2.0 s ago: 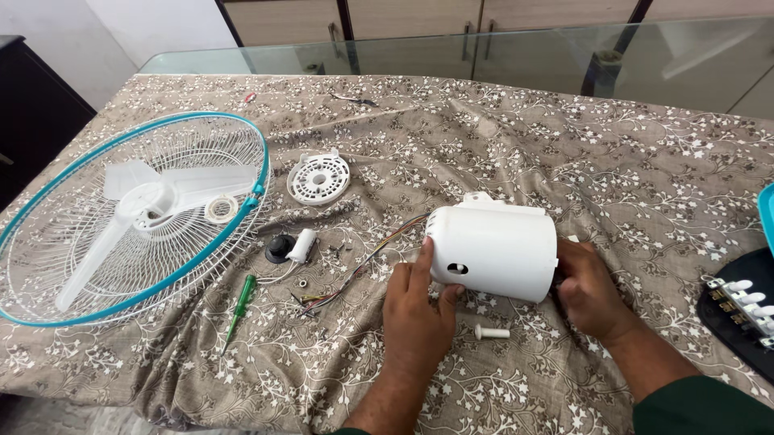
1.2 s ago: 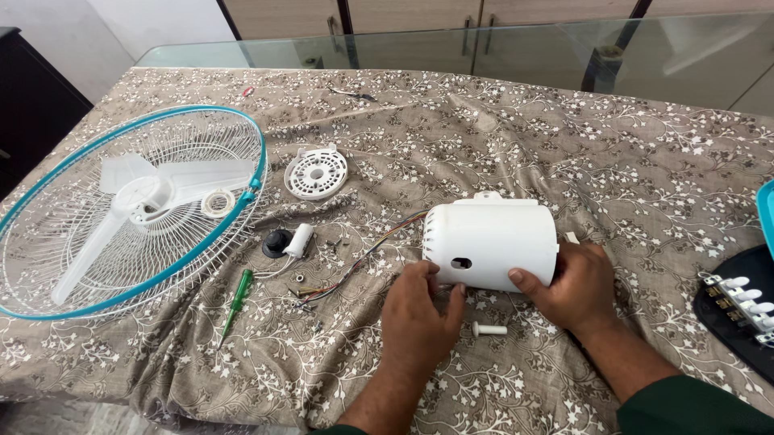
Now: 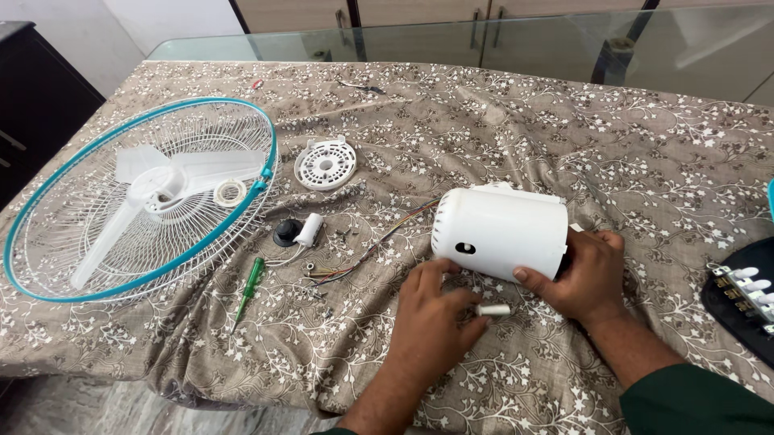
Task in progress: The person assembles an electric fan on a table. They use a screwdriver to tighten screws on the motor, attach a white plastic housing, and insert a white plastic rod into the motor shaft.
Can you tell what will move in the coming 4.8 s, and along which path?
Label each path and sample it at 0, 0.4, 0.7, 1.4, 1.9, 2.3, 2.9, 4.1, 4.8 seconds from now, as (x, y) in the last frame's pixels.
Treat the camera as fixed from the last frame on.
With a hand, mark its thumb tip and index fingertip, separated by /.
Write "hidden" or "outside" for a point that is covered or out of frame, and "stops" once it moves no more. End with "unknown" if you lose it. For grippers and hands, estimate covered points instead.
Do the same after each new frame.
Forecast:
white plastic rod with knob: (492, 311) (468, 266) (461, 264) (467, 260) stops
left hand: (482, 328)/(475, 306) (468, 284)/(451, 277) (464, 278)/(447, 275) (474, 277)/(469, 261) (485, 287)/(451, 253) (477, 269)/(466, 272) (482, 279)/(474, 274) (479, 268)/(468, 292) (472, 261)/(477, 292)

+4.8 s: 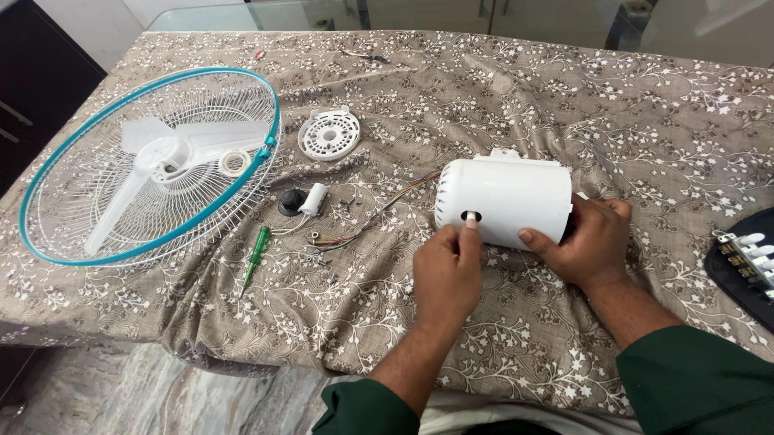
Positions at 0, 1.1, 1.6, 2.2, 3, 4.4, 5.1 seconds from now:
left hand: (471, 224)/(476, 256) (455, 228)/(484, 251) (477, 226)/(470, 241) (456, 224)/(486, 244) (454, 227)/(477, 243) (461, 217)/(481, 244) (475, 223)/(479, 249)

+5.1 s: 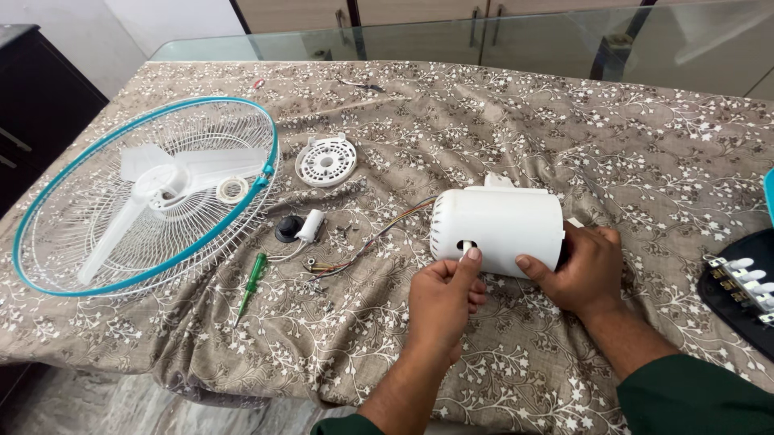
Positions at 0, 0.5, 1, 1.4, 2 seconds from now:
left hand: (472, 251)/(477, 277) (450, 250)/(481, 272) (453, 257)/(490, 273) (452, 259)/(490, 271) (462, 250)/(482, 278)

